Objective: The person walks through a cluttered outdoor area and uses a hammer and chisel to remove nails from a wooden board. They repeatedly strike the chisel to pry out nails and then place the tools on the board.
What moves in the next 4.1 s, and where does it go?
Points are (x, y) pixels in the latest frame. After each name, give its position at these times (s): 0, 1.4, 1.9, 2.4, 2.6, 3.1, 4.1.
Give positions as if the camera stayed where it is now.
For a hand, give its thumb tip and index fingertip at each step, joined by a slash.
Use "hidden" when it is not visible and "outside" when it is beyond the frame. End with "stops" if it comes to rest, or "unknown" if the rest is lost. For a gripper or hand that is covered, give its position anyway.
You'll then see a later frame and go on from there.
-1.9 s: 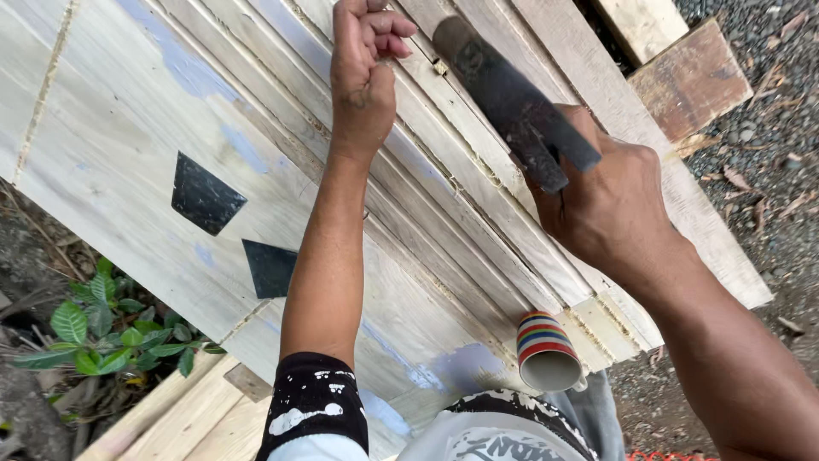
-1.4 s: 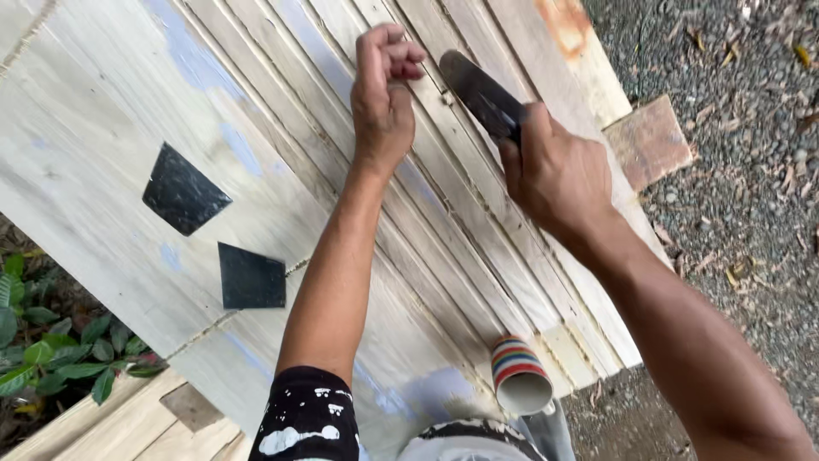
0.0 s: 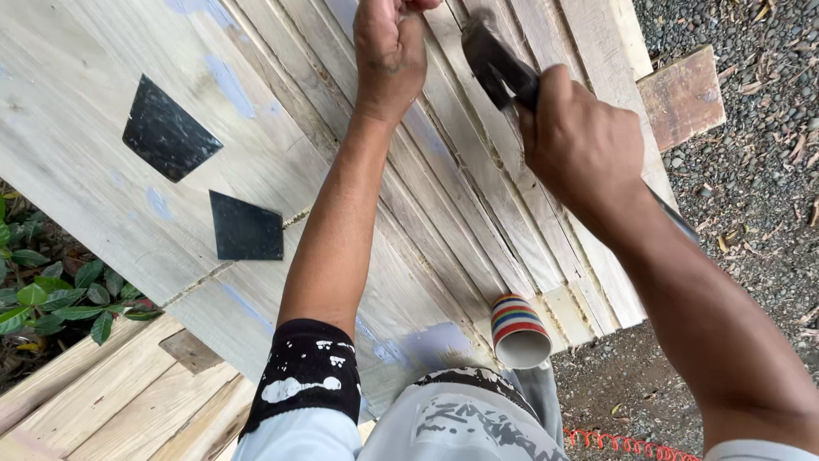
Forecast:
black claw hammer: (522, 87) (536, 102) (575, 108) (524, 107) (549, 104) (658, 231) (731, 399)
left hand: (410, 30)/(427, 4) (408, 43)/(418, 12) (417, 40)/(427, 22) unknown
right hand: (527, 117)/(555, 113) (537, 120)/(561, 112) (541, 115)/(565, 104) (521, 110)/(545, 99) (560, 124)/(579, 118) (642, 225)/(639, 244) (744, 321)/(730, 340)

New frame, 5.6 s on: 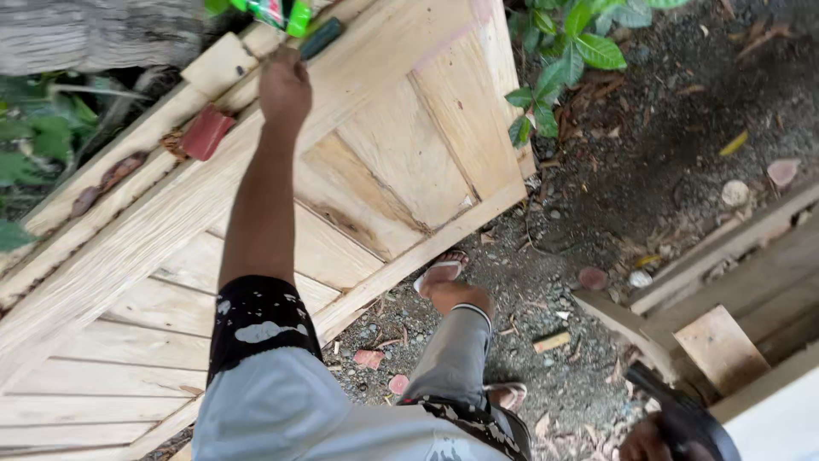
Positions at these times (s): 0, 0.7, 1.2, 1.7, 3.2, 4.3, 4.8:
black claw hammer: (685, 423) outside outside outside outside outside outside
green-handled chisel: (305, 51) (403, 199) (465, 291) outside outside outside outside
right hand: (598, 400)/(602, 397) outside outside outside outside outside outside

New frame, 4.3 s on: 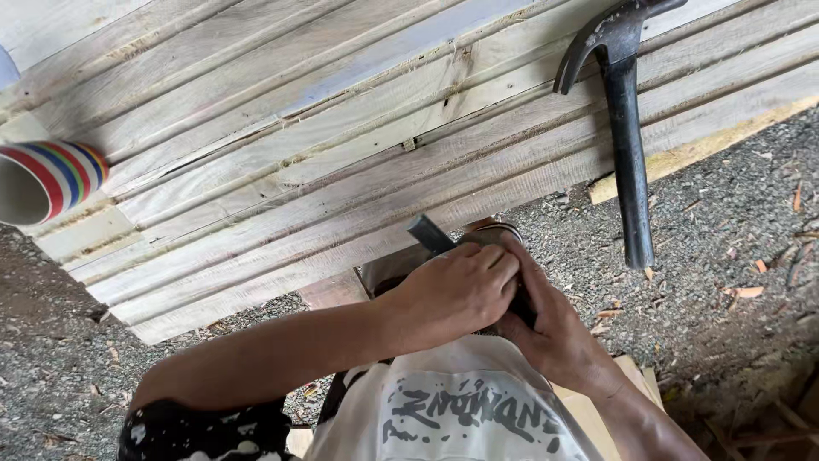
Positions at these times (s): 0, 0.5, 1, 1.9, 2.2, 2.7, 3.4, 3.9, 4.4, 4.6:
green-handled chisel: (450, 252) (492, 277) (478, 302) (455, 275) (454, 264) (453, 255) (440, 244) (437, 233) (430, 214) (433, 212)
left hand: (487, 297)/(493, 274) (473, 295)/(505, 274) (494, 331)/(517, 294) (481, 296)/(503, 263) (480, 285)/(503, 254) (478, 272)/(500, 245) (465, 261)/(492, 241) (455, 311)/(499, 246) (448, 279)/(496, 222) (446, 268)/(496, 218)
right hand: (490, 318)/(507, 239) (487, 311)/(487, 269) (474, 320)/(456, 296) (453, 278)/(431, 267) (451, 267)/(431, 265) (449, 256)/(432, 258) (442, 249)/(426, 245) (448, 317)/(439, 280) (445, 300)/(441, 264) (446, 304)/(447, 277)

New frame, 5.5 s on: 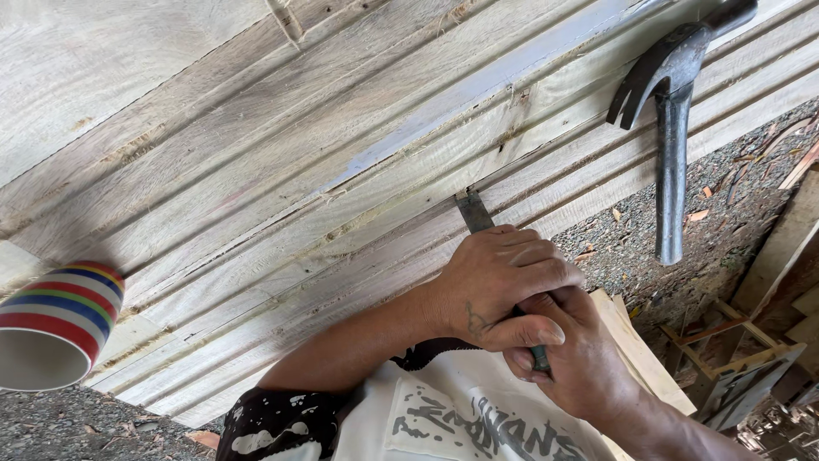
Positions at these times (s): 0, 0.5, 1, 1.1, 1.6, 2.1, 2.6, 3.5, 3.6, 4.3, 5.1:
green-handled chisel: (499, 266) (480, 252) (493, 270) (502, 272) (549, 290) (566, 281) (559, 247) (560, 262) (562, 265) (570, 269) (578, 274)
small wooden plug: (462, 195) (462, 195) (462, 195) (462, 195) (471, 199) (480, 203) (481, 198) hidden hidden hidden hidden
left hand: (559, 340)/(574, 276) (561, 337)/(552, 275) (446, 202)/(460, 184) (457, 210)/(464, 187) (457, 203)/(454, 194) (467, 198)/(461, 202) (485, 188)/(482, 188) (471, 197)/(475, 188) (472, 197)/(475, 187) (475, 193)/(488, 169) (471, 182)/(479, 175)
right hand: (516, 348)/(509, 293) (493, 296)/(493, 278) (505, 293)/(491, 253) (515, 298)/(502, 260) (558, 316)/(546, 276) (575, 307)/(564, 266) (566, 275)/(556, 231) (567, 290)/(557, 248) (569, 291)/(559, 250) (575, 295)/(565, 254) (584, 302)/(573, 257)

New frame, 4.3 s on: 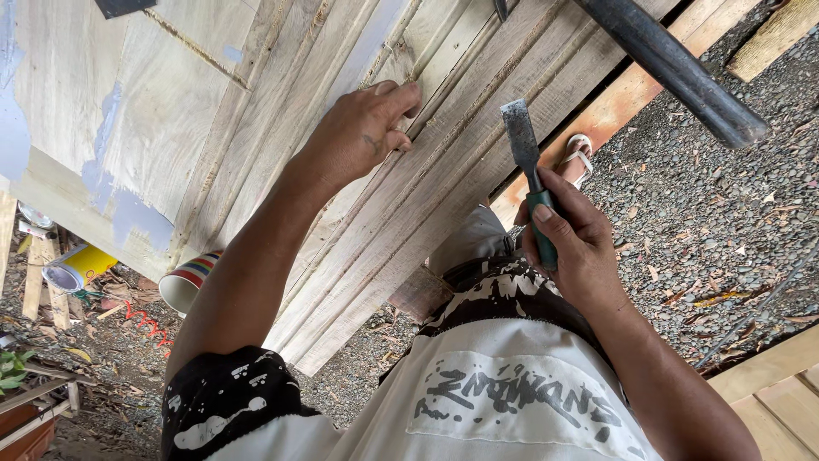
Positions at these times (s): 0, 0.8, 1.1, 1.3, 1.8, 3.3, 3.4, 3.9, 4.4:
green-handled chisel: (535, 183) (532, 184) (541, 192) (541, 193) (546, 192) (573, 203) (573, 208) (595, 219) (626, 206)
left hand: (412, 141)/(410, 117) (398, 133)/(396, 125) (430, 126)/(431, 117) (432, 120)/(429, 116) (389, 144)/(393, 142) (394, 152)/(387, 155) (395, 151)/(384, 149) (378, 153)/(377, 144) (388, 153)/(383, 147)
right hand: (541, 208)/(535, 170) (539, 210)/(530, 169) (546, 215)/(539, 176) (547, 219)/(538, 182) (553, 219)/(545, 177) (578, 229)/(570, 185) (581, 232)/(572, 189) (604, 250)/(592, 202) (637, 247)/(622, 192)

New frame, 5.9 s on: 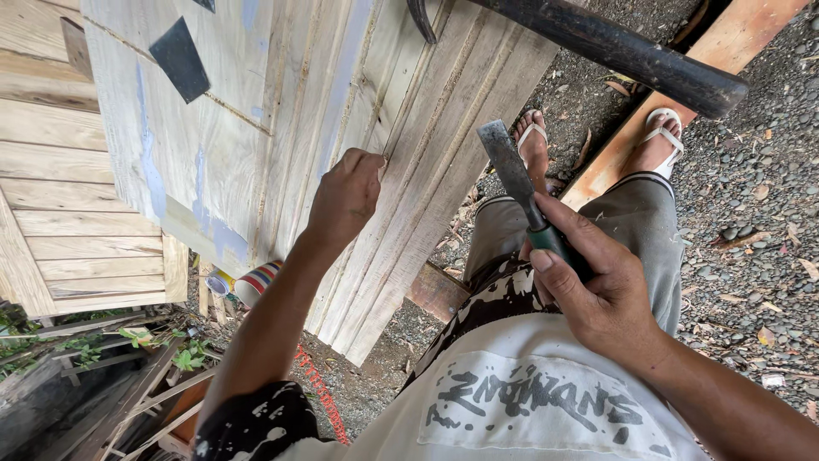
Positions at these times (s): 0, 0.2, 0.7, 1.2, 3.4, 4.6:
black claw hammer: (589, 33) (589, 33) (589, 33) (589, 33) (562, 206) (439, 206)
green-handled chisel: (535, 218) (538, 218) (539, 220) (530, 217) (403, 91) (403, 91)
small wooden plug: (384, 160) (380, 163) (381, 162) (377, 161) (369, 175) hidden
left hand: (374, 179)/(378, 164) (373, 177)/(367, 161) (376, 170)/(374, 169) (377, 170)/(376, 166) (409, 213)/(408, 223) (412, 233)/(403, 237)
right hand: (541, 258)/(537, 199) (543, 258)/(539, 200) (547, 259)/(543, 202) (540, 255)/(536, 199) (535, 179)/(543, 137) (405, 197)/(427, 191)

